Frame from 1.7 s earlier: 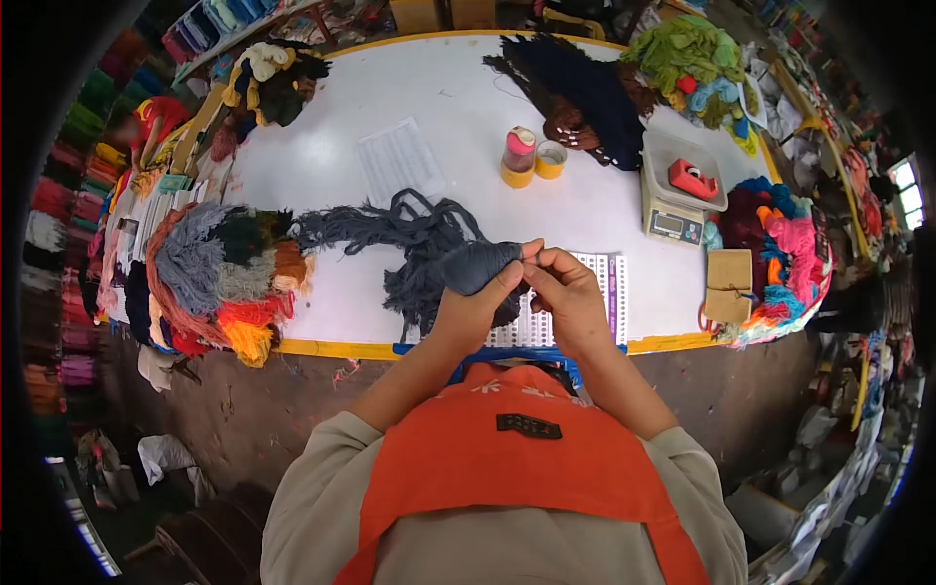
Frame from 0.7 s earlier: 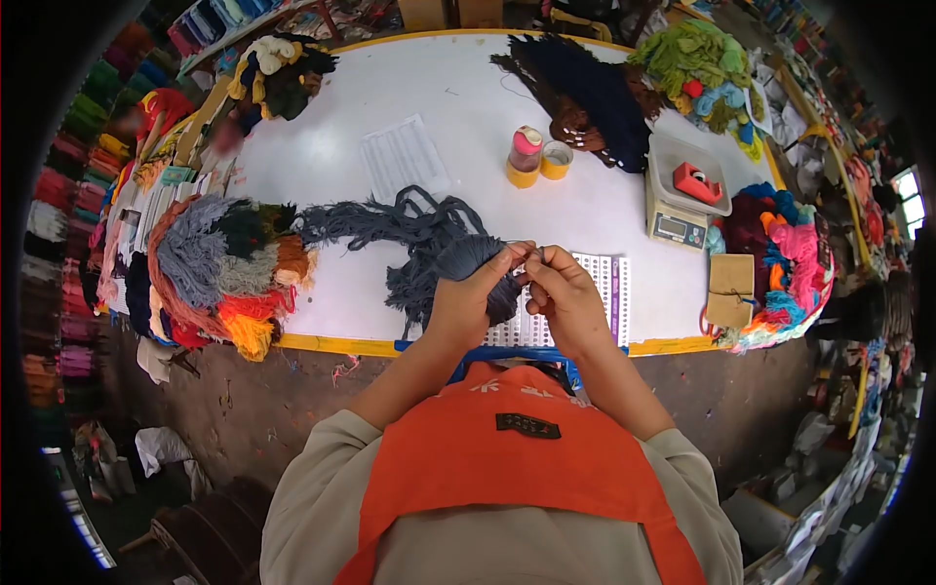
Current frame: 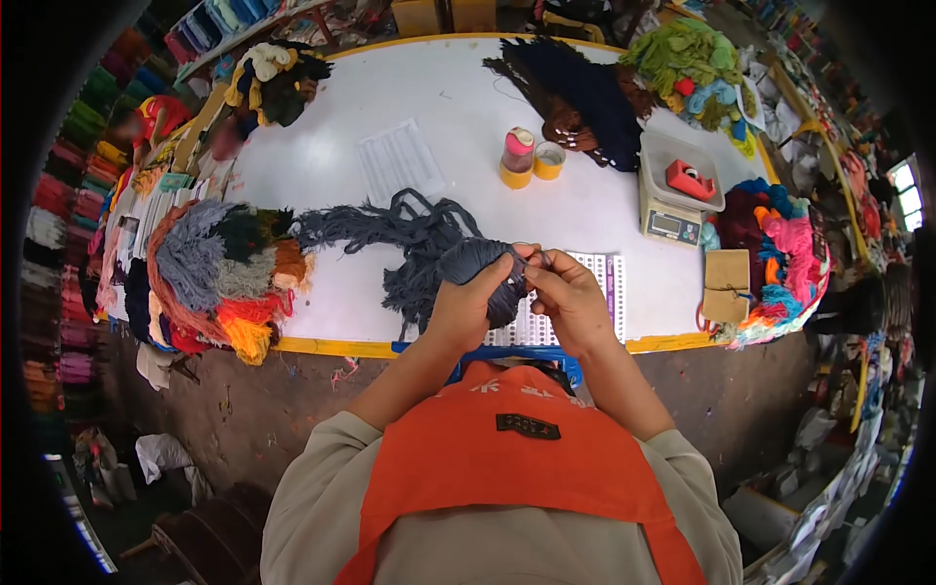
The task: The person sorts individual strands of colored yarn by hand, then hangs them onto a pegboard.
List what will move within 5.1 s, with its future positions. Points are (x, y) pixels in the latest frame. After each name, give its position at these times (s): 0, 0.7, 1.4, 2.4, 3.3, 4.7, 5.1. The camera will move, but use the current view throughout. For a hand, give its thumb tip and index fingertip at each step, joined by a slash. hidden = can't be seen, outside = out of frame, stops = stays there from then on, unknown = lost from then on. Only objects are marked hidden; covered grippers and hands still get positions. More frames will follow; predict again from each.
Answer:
left hand: (507, 258)/(527, 249) (510, 261)/(522, 260) (515, 270)/(533, 260) (517, 267)/(530, 265) (512, 260)/(538, 258) (526, 272)/(534, 269) (522, 273)/(532, 265)

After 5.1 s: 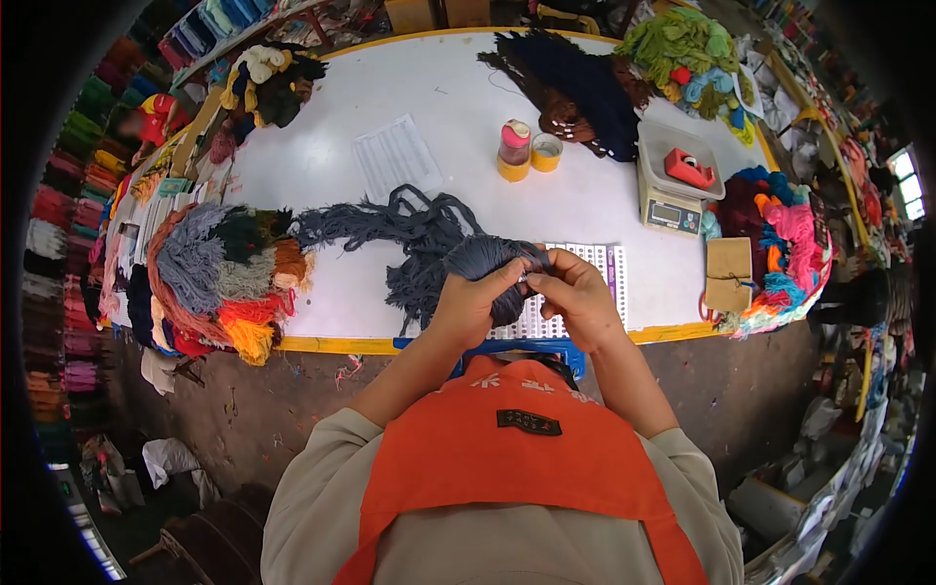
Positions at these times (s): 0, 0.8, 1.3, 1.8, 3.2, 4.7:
large blue-gray yarn bundle: (475, 259) (412, 262) (346, 272) (458, 238) (472, 241) (471, 241)
thin bunch of blue-gray yarn strands: hidden (598, 250) (641, 313) (633, 268) (620, 265) (540, 239)
left hand: (518, 264)/(528, 255) (347, 217)/(357, 226) (230, 248)/(232, 246) (519, 230)/(525, 236) (535, 238)/(535, 241) (537, 246)/(534, 242)
right hand: (535, 274)/(529, 260) (684, 243)/(672, 249) (775, 290)/(770, 294) (568, 238)/(567, 240) (551, 242)/(549, 242) (548, 246)/(549, 243)

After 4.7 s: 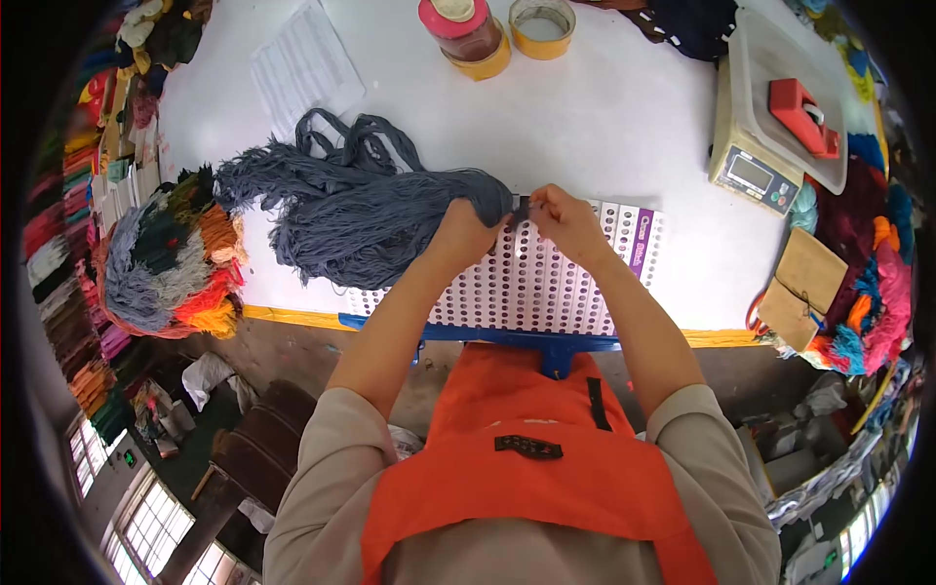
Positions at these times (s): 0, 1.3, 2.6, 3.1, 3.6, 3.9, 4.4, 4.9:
large blue-gray yarn bundle: (392, 222) (243, 420) (241, 530) (242, 522) (244, 536) (249, 517) (247, 526) (242, 531)
thin bunch of blue-gray yarn strands: (515, 208) (433, 136) stops
left hand: (510, 218)/(507, 208) (271, 457)/(322, 395) (245, 561)/(293, 546) (276, 552)/(291, 549) (259, 559)/(294, 564) (267, 540)/(294, 538) (272, 555)/(301, 552) (260, 560)/(280, 551)
right hand: (531, 216)/(535, 205) (329, 438)/(330, 427) (300, 562)/(300, 550) (308, 566)/(299, 551) (314, 560)/(305, 539) (321, 560)/(307, 537) (322, 563)/(315, 546) (329, 568)/(328, 562)

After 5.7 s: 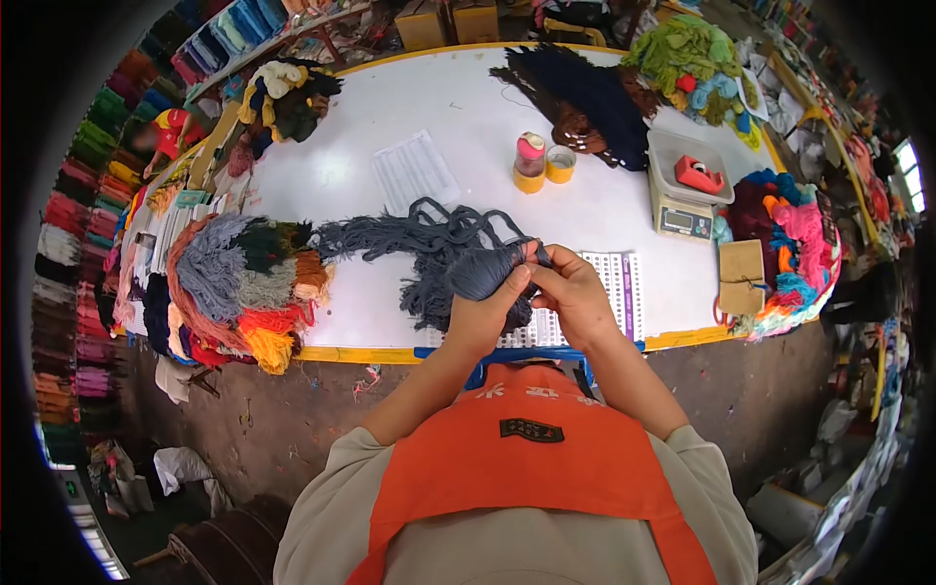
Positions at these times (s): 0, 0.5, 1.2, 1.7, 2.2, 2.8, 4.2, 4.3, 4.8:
large blue-gray yarn bundle: (471, 273) (465, 273) (442, 280) (380, 286) (476, 255) (493, 254) (508, 240) (503, 229) (500, 245)
thin bunch of blue-gray yarn strands: hidden hidden (588, 255) (661, 295) (657, 287) (656, 284) (553, 261) (538, 257) (566, 267)
left hand: (523, 265)/(531, 250) (507, 258)/(520, 252) (387, 239)/(393, 242) (257, 259)/(261, 256) (552, 249)/(555, 252) (570, 252)/(573, 255) (533, 236)/(539, 241) (492, 218)/(502, 217) (568, 242)/(568, 245)
right hand: (530, 267)/(525, 257) (541, 258)/(539, 258) (666, 235)/(656, 241) (781, 266)/(776, 268) (585, 250)/(586, 252) (581, 246)/(580, 245) (572, 257)/(578, 252) stops

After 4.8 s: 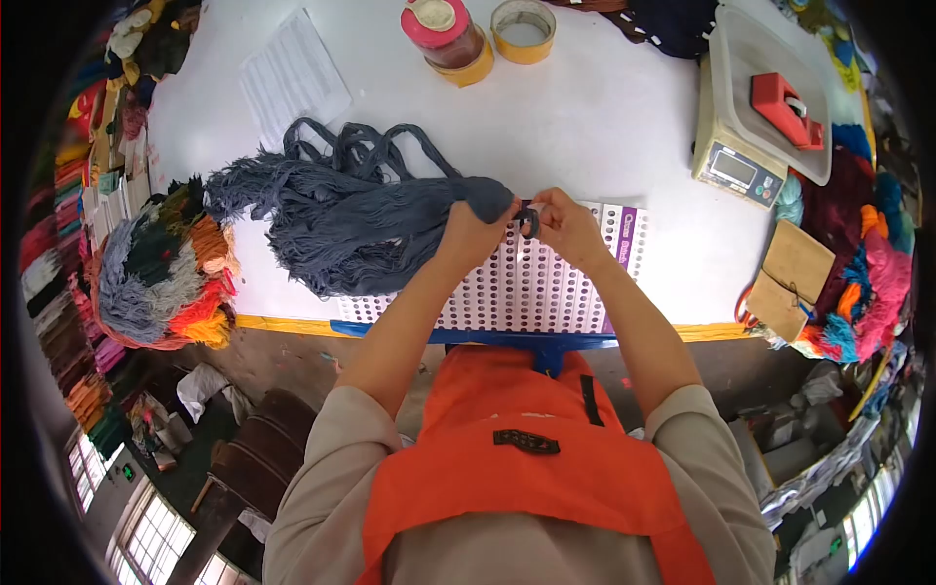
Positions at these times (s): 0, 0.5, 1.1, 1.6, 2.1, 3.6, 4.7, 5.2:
large blue-gray yarn bundle: (388, 227) (371, 228) (279, 315) (229, 462) (214, 493) (228, 517) (231, 502) (236, 520)
thin bunch of blue-gray yarn strands: (525, 219) (487, 211) (418, 110) stops
left hand: (518, 207)/(519, 207) (422, 205)/(415, 207) (295, 290)/(329, 281) (263, 495)/(269, 442) (243, 516)/(242, 509) (229, 539)/(262, 528) (236, 523)/(261, 506) (263, 550)/(272, 539)
right hand: (523, 229)/(539, 209) (541, 207)/(540, 211) (516, 229)/(539, 192) (287, 478)/(286, 464) (260, 537)/(256, 524) (276, 543)/(268, 523) (287, 546)/(278, 534) (278, 542)/(271, 523)

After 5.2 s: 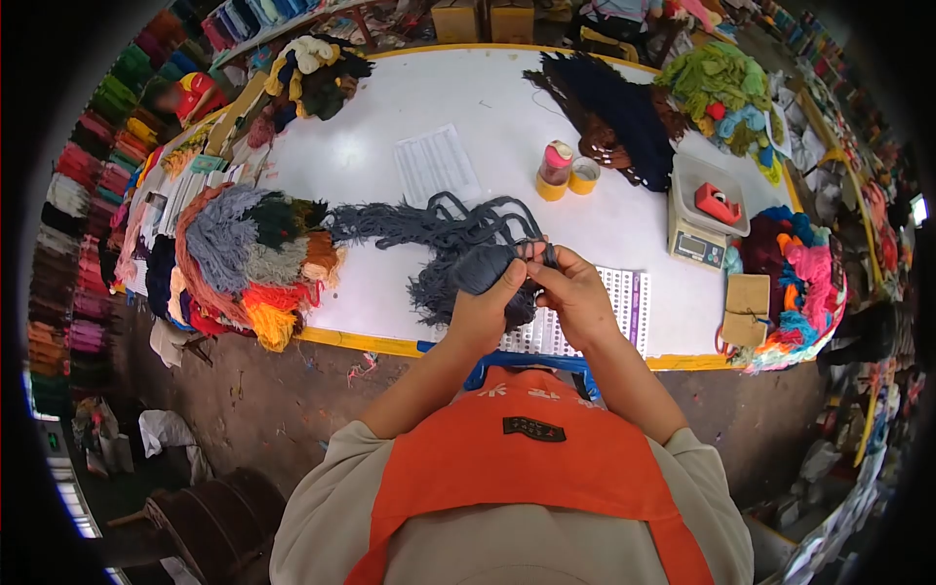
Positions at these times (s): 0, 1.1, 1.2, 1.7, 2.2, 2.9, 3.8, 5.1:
large blue-gray yarn bundle: (472, 272) (490, 267) (491, 259) (426, 290) (413, 266) (515, 257) (526, 253) (526, 247)
thin bunch of blue-gray yarn strands: hidden hidden hidden (630, 283) (686, 322) (667, 288) (665, 287) (595, 268)
left hand: (521, 262)/(537, 252) (522, 263)/(534, 273) (511, 251)/(523, 264) (306, 234)/(312, 227) (352, 231)/(366, 226) (593, 265)/(589, 268) (587, 261)/(585, 263) (588, 257)/(586, 260)
right hand: (531, 265)/(527, 257) (549, 255)/(536, 247) (544, 262)/(538, 276) (723, 270)/(718, 273) (732, 293)/(730, 291) (602, 266)/(602, 264) (604, 267)/(601, 267) (594, 274)/(599, 268)

